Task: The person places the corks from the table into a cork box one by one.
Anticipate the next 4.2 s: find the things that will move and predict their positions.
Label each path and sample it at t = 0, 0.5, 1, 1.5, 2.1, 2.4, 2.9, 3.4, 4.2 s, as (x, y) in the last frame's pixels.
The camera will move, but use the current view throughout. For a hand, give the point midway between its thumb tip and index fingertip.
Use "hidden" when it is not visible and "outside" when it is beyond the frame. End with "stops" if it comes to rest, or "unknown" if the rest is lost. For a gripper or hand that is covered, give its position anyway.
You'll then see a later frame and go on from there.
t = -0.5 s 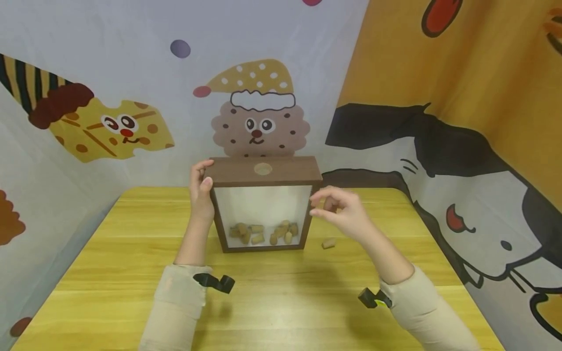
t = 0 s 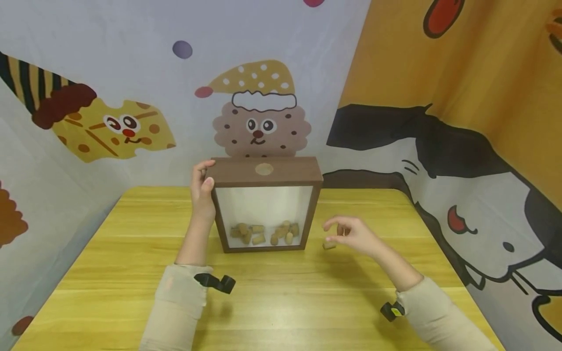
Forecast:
tan wine cork: (329, 245) (329, 245) (330, 244) (330, 242) (333, 231) (332, 224) (318, 202) (299, 176) (269, 158)
right hand: (326, 235) (330, 242) (331, 245) (330, 244) (332, 234) (332, 226) (320, 204) (299, 175) (271, 156)

